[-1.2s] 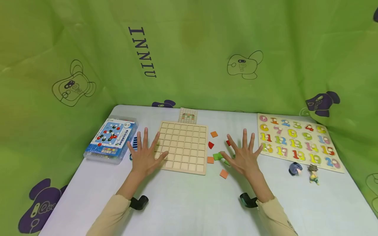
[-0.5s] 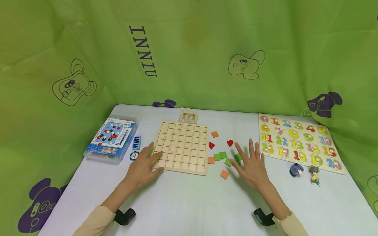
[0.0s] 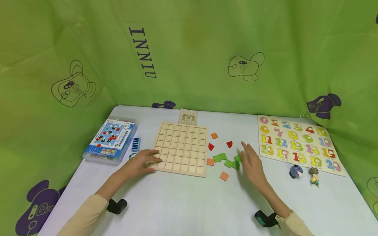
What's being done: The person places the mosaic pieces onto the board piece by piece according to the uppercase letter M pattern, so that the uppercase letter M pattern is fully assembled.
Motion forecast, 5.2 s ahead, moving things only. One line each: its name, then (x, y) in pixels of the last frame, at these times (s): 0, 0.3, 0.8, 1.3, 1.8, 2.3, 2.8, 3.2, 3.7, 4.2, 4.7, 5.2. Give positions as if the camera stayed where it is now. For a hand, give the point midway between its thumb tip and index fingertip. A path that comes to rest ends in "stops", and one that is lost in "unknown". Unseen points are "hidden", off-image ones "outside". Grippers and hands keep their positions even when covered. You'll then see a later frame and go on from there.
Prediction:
red quarter-circle tile: (229, 144) (229, 144) (229, 144) (229, 144) (229, 144) (229, 142) (228, 142) (227, 141) (226, 140) (222, 141) (211, 139) (201, 139)
right hand: (242, 147) (246, 144) (241, 143) (233, 145) (232, 145) (235, 144) (234, 141) (230, 141) (228, 140) (225, 141) (213, 139) (203, 139)

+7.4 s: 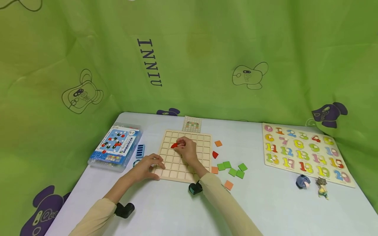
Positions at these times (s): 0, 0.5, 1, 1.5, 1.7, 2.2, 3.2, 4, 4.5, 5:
right hand: (174, 146) (173, 146) (173, 146) (173, 146) (173, 146) (174, 146) (211, 154) (245, 166) (245, 166) (247, 161)

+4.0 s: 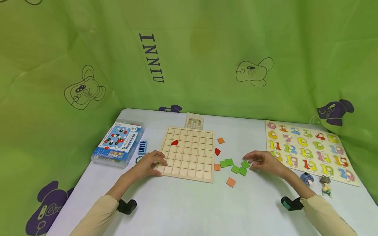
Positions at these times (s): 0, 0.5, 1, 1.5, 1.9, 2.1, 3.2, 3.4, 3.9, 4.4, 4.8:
green square tile: (245, 165) (245, 164) (246, 159) (235, 153) (223, 148) (218, 147) (188, 142) (187, 142) (183, 143) stops
right hand: (248, 163) (247, 164) (249, 159) (238, 154) (225, 149) (221, 147) (189, 143) (187, 143) (184, 143) (184, 142) (190, 140)

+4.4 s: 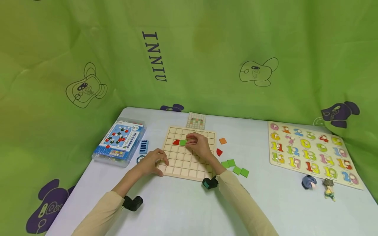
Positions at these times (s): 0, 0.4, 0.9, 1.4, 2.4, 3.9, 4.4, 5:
orange square tile: (223, 141) (223, 141) (223, 141) (222, 141) (219, 140) (192, 144) stops
right hand: (185, 142) (192, 140) (223, 137) (225, 140) (223, 141) (194, 144) stops

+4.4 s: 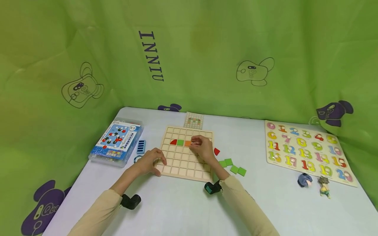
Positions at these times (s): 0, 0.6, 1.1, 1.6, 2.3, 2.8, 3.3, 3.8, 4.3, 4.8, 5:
green square tile: (242, 171) (242, 171) (242, 171) (242, 171) (242, 170) (242, 166) (237, 156) (225, 149) (211, 145) (200, 145) (197, 144)
right hand: (190, 143) (192, 142) (223, 147) (243, 163) (244, 172) (247, 167) (242, 157) (229, 150) (215, 145) (202, 145) (200, 144)

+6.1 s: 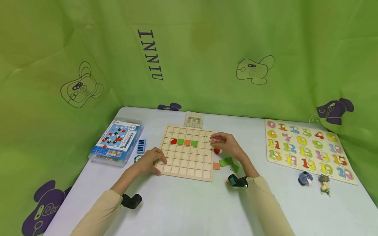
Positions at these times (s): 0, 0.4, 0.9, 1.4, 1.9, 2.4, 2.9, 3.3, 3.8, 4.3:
red quarter-circle tile: (217, 151) (217, 153) (217, 155) (221, 151) (221, 150) (220, 150) (224, 144) (224, 142) (218, 142) (209, 143)
right hand: (212, 141) (218, 150) (217, 154) (225, 150) (222, 151) (221, 150) (225, 144) (227, 143) (220, 143) (211, 143)

